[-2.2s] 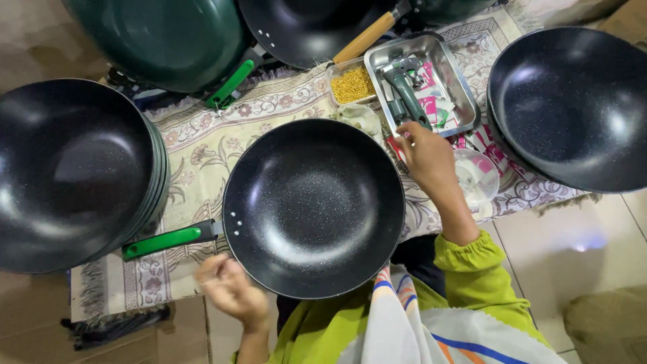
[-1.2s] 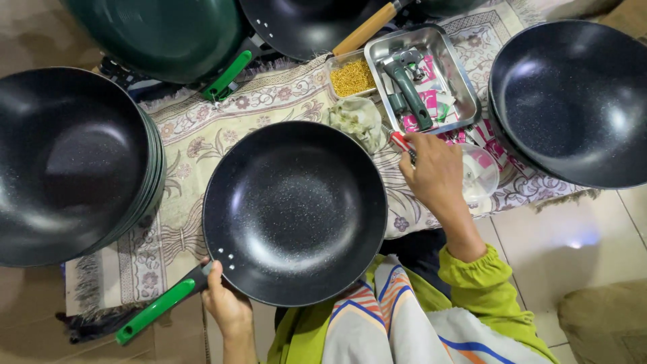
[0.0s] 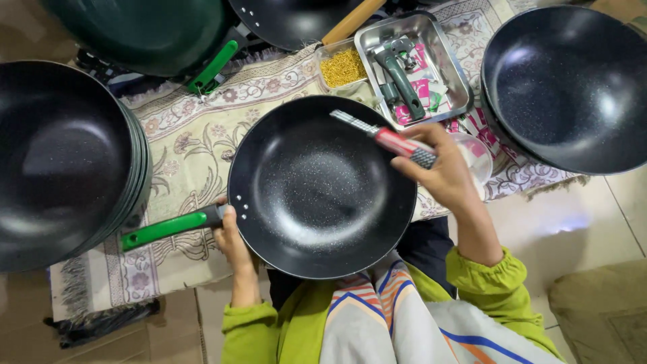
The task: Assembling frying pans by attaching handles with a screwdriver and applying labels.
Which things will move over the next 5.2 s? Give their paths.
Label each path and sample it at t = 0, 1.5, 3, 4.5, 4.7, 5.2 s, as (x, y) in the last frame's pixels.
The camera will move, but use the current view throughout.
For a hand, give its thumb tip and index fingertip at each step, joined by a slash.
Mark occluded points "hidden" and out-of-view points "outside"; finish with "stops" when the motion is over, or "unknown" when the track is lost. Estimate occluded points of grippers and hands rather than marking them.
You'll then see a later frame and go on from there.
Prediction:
stars-and-stripes screwdriver: (394, 142) (282, 192) (279, 187) (283, 191) (281, 191) (283, 203)
left hand: (231, 212)/(232, 209) (222, 204)/(224, 198) stops
right hand: (394, 163)/(402, 132) (295, 202)/(291, 183) (290, 189)/(289, 171) (301, 185)/(318, 180) (313, 203)/(307, 169) (298, 214)/(293, 190)

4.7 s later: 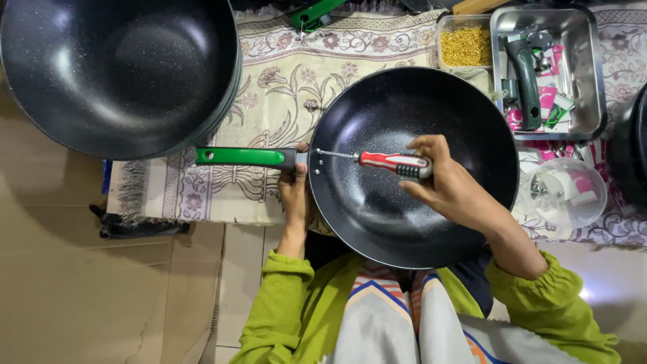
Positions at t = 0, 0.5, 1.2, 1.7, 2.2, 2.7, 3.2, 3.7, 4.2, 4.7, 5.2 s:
stars-and-stripes screwdriver: (376, 160) (373, 173) (375, 166) (374, 166) (372, 158) (369, 162) (381, 171) (377, 172) stops
right hand: (406, 183)/(413, 146) (386, 190)/(388, 163) (393, 174)/(390, 162) (392, 176)/(390, 161) (395, 170)/(401, 149) (385, 181)/(386, 155) (401, 185)/(400, 164) (398, 185)/(399, 157) (400, 167)/(406, 156) (401, 174)/(410, 159) (394, 187)/(405, 162)

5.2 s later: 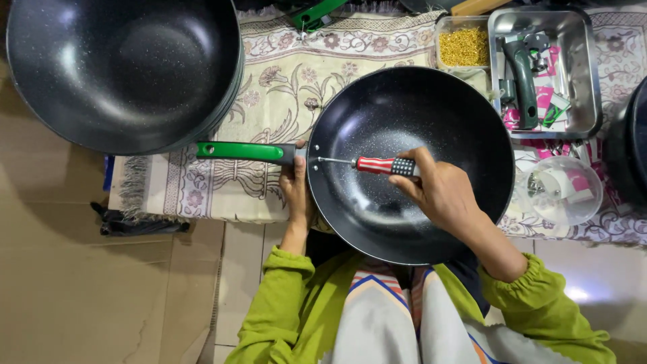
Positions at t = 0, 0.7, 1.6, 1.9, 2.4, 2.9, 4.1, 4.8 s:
right hand: (393, 181)/(404, 157) (389, 185)/(397, 159) (392, 187)/(393, 170) (389, 186)/(391, 168) (395, 193)/(401, 159) (400, 166)/(404, 147) (394, 185)/(391, 155) (385, 192)/(389, 158)

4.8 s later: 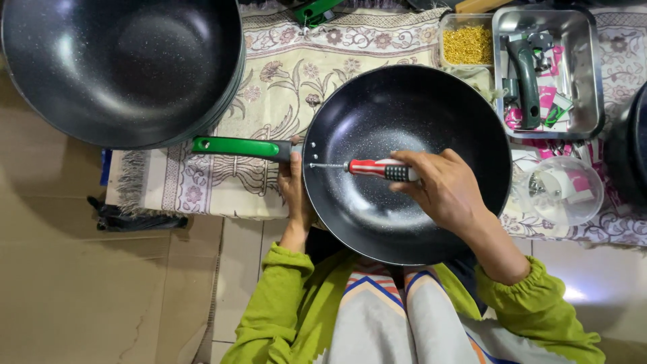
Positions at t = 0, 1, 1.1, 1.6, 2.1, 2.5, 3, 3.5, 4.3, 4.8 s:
black frying pan with green handle: (406, 165) (406, 164) (406, 164) (405, 164) (395, 162) (387, 159) (382, 149) (389, 151) stops
stars-and-stripes screwdriver: (365, 167) (371, 158) (369, 159) (367, 160) (366, 163) (368, 176) (365, 174) (355, 160) stops
left hand: (293, 153)/(295, 144) (297, 154)/(299, 148) (299, 150)/(301, 147) (293, 154)/(295, 143) (289, 151)/(292, 146) (291, 175)/(292, 174) (292, 189)/(290, 186) (286, 177)/(281, 166) stops
right hand: (387, 190)/(392, 155) (398, 166)/(402, 146) (399, 177)/(404, 144) (394, 180)/(400, 149) (384, 185)/(395, 153) (389, 183)/(399, 164) (393, 178)/(391, 163) (386, 163)/(383, 147) (387, 165)/(384, 149) (379, 174)/(378, 143)

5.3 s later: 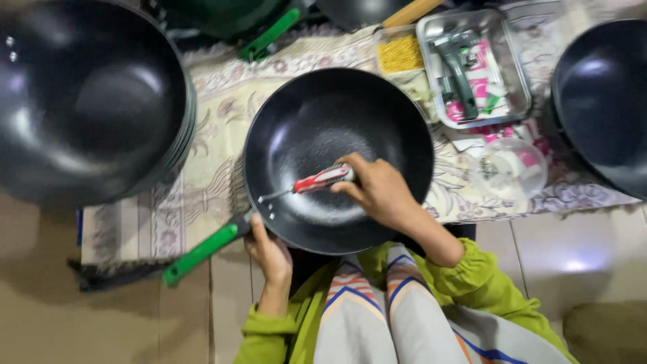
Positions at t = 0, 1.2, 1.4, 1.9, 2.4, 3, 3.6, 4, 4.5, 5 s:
black frying pan with green handle: (339, 162) (313, 123) (311, 119) (299, 119) (297, 105) (298, 106) (287, 105) stops
stars-and-stripes screwdriver: (307, 184) (472, 116) (484, 97) (456, 75) (452, 79) (446, 87) (486, 76) stops
pink and white label tag: hidden hidden hidden hidden hidden hidden (468, 108) (429, 141) (398, 127) (419, 116)
left hand: (256, 214)/(254, 213) (331, 231)/(336, 217) (351, 218)/(349, 198) (377, 188)/(371, 174) (392, 153)/(384, 145) (403, 207)/(407, 197) (428, 202)/(433, 178) (428, 168)/(415, 127) (394, 119)/(395, 115) (420, 107)/(420, 106)
right hand: (330, 186)/(338, 164) (496, 140)/(506, 120) (501, 119)/(515, 98) (462, 96)/(468, 73) (470, 106)/(479, 88) (468, 114)/(469, 118) (476, 107)/(482, 86) (439, 130)/(435, 121) (449, 82)/(452, 70) (460, 68)/(459, 59)

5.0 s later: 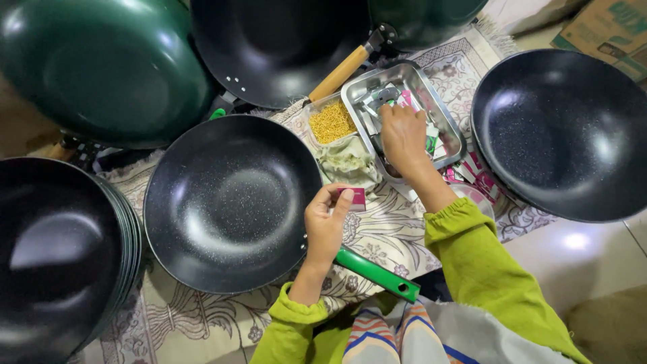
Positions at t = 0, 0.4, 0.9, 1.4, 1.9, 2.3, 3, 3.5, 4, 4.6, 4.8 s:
pink and white label tag: (355, 199) (357, 198) (353, 203) (353, 241) outside outside (369, 363) (364, 363) outside outside outside
small gold tag chain: hidden hidden (328, 118) (347, 146) hidden hidden (376, 347) (381, 336) (375, 346) (384, 346) (390, 344)
left hand: (353, 191)/(353, 187) (355, 189)/(356, 185) (349, 194)/(352, 191) (348, 234)/(349, 229) outside/(377, 357) outside outside/(375, 357) (362, 346)/(368, 339) (375, 347)/(374, 338) (384, 348)/(385, 341) (387, 350)/(392, 343)
right hand: (390, 125)/(386, 118) (331, 134)/(332, 128) (327, 116)/(333, 118) (344, 132)/(346, 134) (376, 350)/(375, 342) outside/(371, 345) (373, 353)/(365, 347) (387, 338)/(381, 331) (379, 347)/(373, 340) (389, 342)/(386, 336) (395, 339)/(394, 338)

